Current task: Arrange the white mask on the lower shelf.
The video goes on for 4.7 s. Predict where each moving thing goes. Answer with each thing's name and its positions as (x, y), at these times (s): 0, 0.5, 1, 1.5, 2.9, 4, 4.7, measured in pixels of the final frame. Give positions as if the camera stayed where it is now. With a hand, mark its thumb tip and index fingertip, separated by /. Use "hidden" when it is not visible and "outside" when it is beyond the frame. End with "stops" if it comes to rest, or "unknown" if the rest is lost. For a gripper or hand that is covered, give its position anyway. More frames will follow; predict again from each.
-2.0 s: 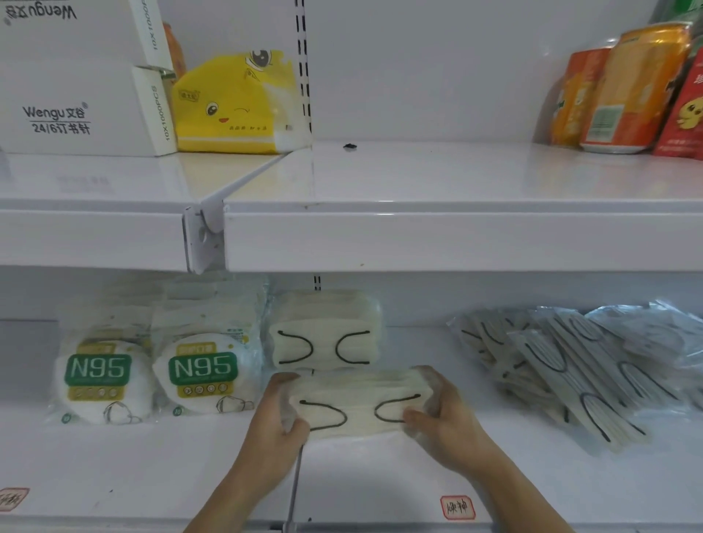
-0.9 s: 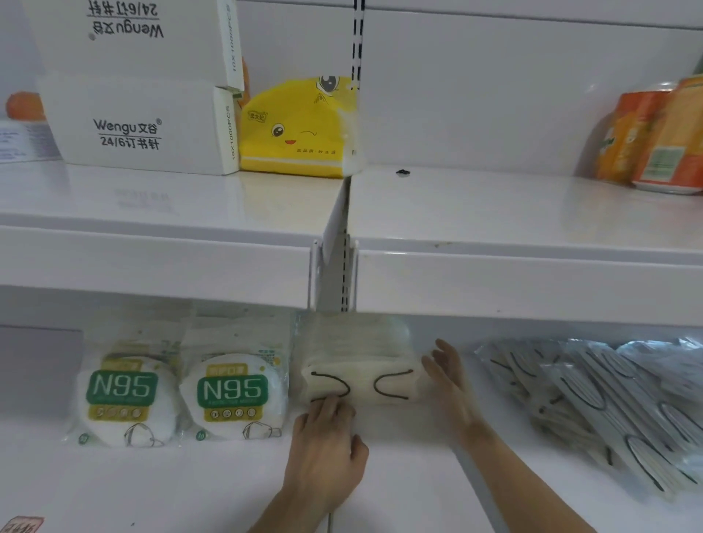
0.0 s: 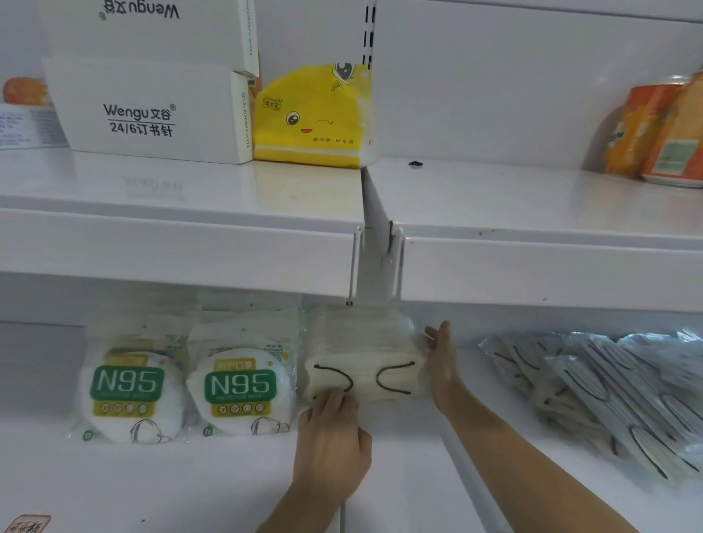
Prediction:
bundle of wrapped off-white masks: (593, 401) (593, 401) (593, 401) (584, 395) (557, 409) (488, 380) (589, 401)
left hand: (351, 436)/(355, 428) (351, 438)/(356, 433) (381, 449)/(388, 437) (594, 392)/(592, 391) (612, 437)/(575, 403) (506, 407)/(487, 377) (659, 439)/(596, 410)
right hand: (444, 322)/(421, 329) (438, 313)/(406, 325) (495, 408)/(487, 391) (655, 426)/(628, 408) (657, 439)/(652, 417) (643, 444)/(638, 429) (662, 420)/(660, 392)

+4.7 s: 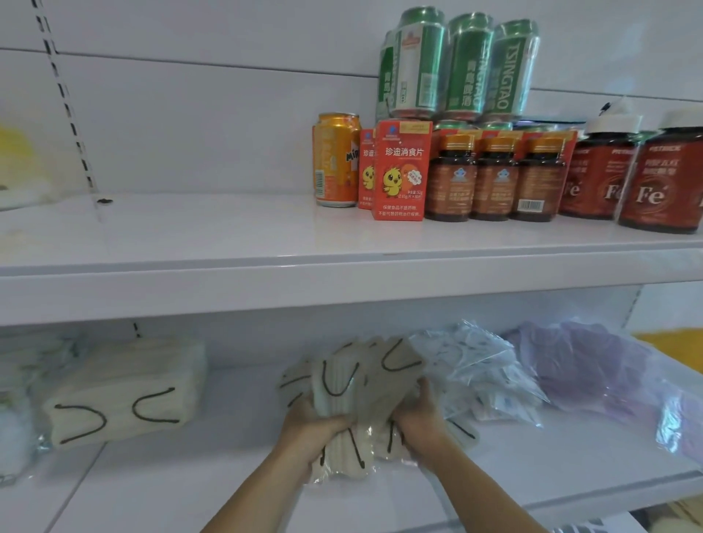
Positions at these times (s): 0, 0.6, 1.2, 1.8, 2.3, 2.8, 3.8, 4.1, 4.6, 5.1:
bundle of wrapped off-white masks: (351, 398) (318, 396) (280, 421) (249, 451) (218, 462) (171, 464) (147, 464) (153, 461) (169, 449) (185, 447)
left hand: (363, 424)/(340, 406) (316, 433)/(304, 414) (248, 450)/(261, 420) (214, 465)/(239, 409) (207, 455)/(203, 433) (140, 487)/(143, 441) (113, 485)/(105, 460) (120, 479)/(133, 429) (142, 452)/(133, 420) (140, 469)/(153, 424)
right hand: (383, 406)/(399, 380) (393, 393)/(426, 371) (318, 444)/(342, 377) (291, 468)/(315, 377) (279, 464)/(292, 416) (254, 453)/(265, 415) (286, 406)/(274, 406) (259, 396)/(248, 396) (218, 442)/(269, 380) (241, 458)/(254, 417)

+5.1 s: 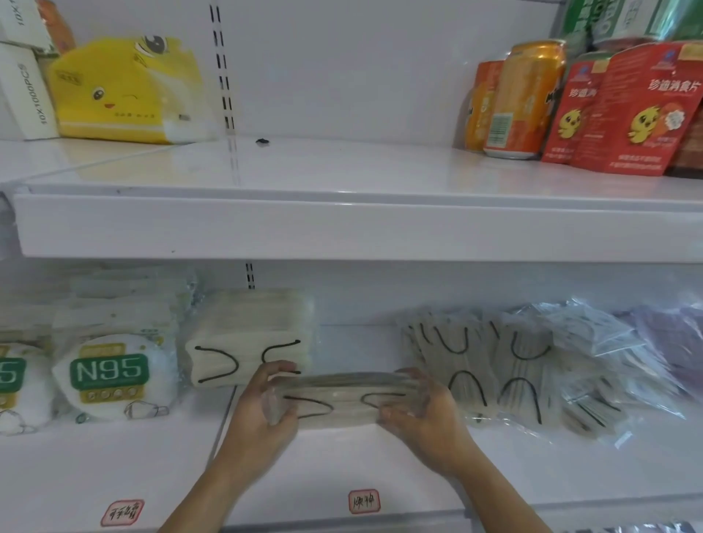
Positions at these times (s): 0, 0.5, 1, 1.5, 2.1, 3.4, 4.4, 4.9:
bundle of wrapped off-white masks: (345, 400) (358, 400) (357, 395) (364, 395) (349, 407) (391, 389) (382, 389) (382, 398)
left hand: (293, 415)/(300, 374) (306, 418)/(316, 377) (311, 413)/(315, 386) (323, 411)/(322, 406) (324, 356)/(336, 357) (354, 411)/(348, 369) (340, 422)/(335, 380) (346, 418)/(332, 367)
right hand: (382, 415)/(391, 376) (416, 413)/(405, 371) (435, 381)/(451, 355) (476, 355)/(464, 338) (411, 416)/(385, 405) (434, 402)/(449, 348) (432, 405)/(452, 338) (426, 342)/(417, 336)

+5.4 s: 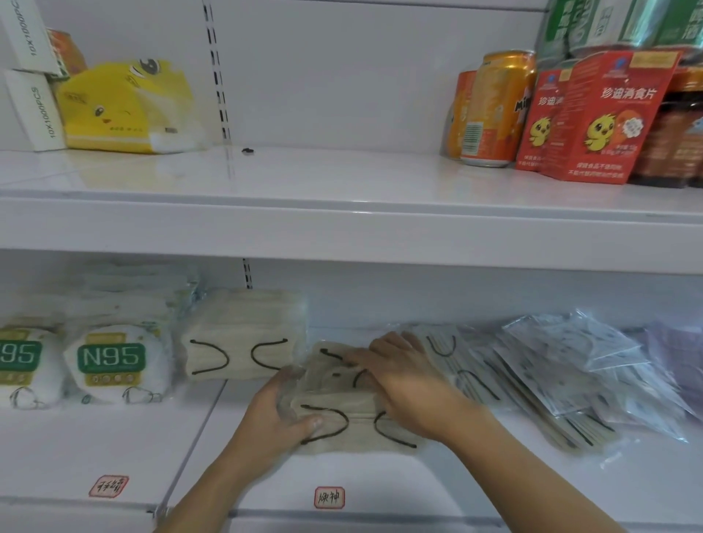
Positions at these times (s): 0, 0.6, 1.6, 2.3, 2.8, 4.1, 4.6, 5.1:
bundle of wrapped off-white masks: (354, 409) (351, 405) (346, 406) (341, 417) (340, 404) (340, 412) (338, 411) (336, 417)
left hand: (322, 419)/(310, 369) (323, 425)/(317, 378) (322, 430)/(310, 382) (296, 439)/(282, 376) (299, 431)/(278, 346) (302, 430)/(298, 358) (282, 435)/(289, 375) (294, 443)/(286, 379)
right hand: (372, 376)/(348, 355) (378, 379)/(369, 361) (364, 420)/(362, 343) (392, 437)/(400, 375) (391, 433)/(395, 378) (391, 437)/(395, 394) (380, 432)/(387, 379) (386, 433)/(390, 387)

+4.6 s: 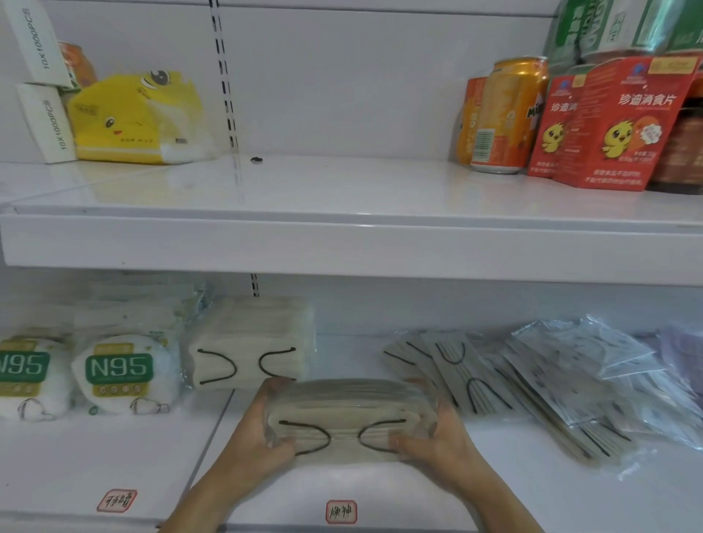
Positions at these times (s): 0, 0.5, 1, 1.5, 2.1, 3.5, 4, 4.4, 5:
bundle of wrapped off-white masks: (348, 422) (347, 428) (337, 427) (326, 429) (379, 397) (368, 331) stops
bundle of wrapped off-white masks: (472, 379) (472, 379) (472, 379) (472, 379) (472, 379) (472, 379) (472, 379) (498, 375) (513, 369)
left hand: (291, 447)/(298, 386) (304, 455)/(295, 389) (307, 463)/(292, 396) (298, 457)/(283, 390) (333, 407)/(331, 364) (363, 390)/(363, 371) (364, 393)/(359, 378) (365, 389)/(362, 376) (501, 354)/(454, 356)
right hand: (392, 443)/(397, 389) (397, 445)/(401, 396) (377, 454)/(396, 408) (373, 462)/(383, 399) (418, 410)/(428, 381) (388, 344)/(396, 317) (403, 336)/(418, 315) (464, 419)/(489, 372) (540, 415)/(528, 382)

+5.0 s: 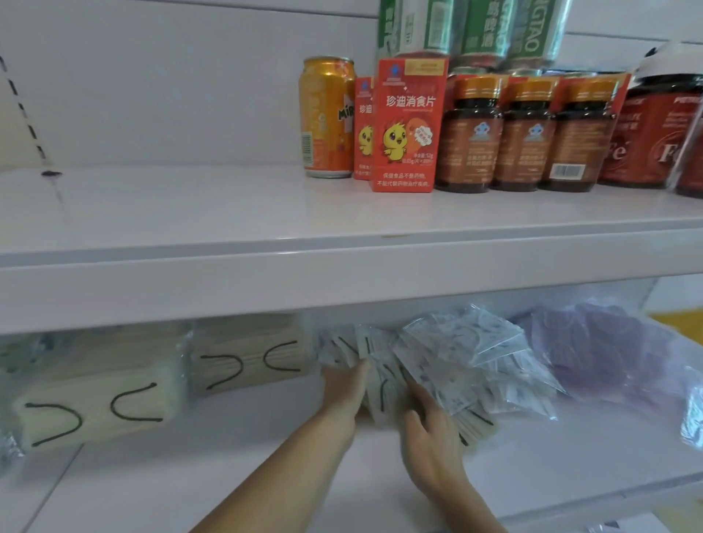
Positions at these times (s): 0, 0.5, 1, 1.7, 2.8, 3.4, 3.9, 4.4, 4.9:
bundle of wrapped off-white masks: (376, 374) (380, 368) (391, 381) (336, 414) (207, 406) (220, 438) (215, 438) (225, 438) (206, 435)
left hand: (376, 357)/(342, 363) (394, 386)/(353, 366) (406, 376)/(341, 359) (332, 423)/(266, 403) (107, 524)/(138, 427) (159, 493)/(146, 418) (159, 490)/(149, 421) (173, 487)/(160, 418) (167, 479)/(154, 415)
right hand: (409, 414)/(406, 381) (405, 408)/(407, 378) (443, 441)/(437, 419) (392, 463)/(461, 433) (262, 442)/(276, 407) (255, 473)/(281, 406) (242, 461)/(268, 405) (256, 473)/(276, 409) (191, 414)/(217, 330)

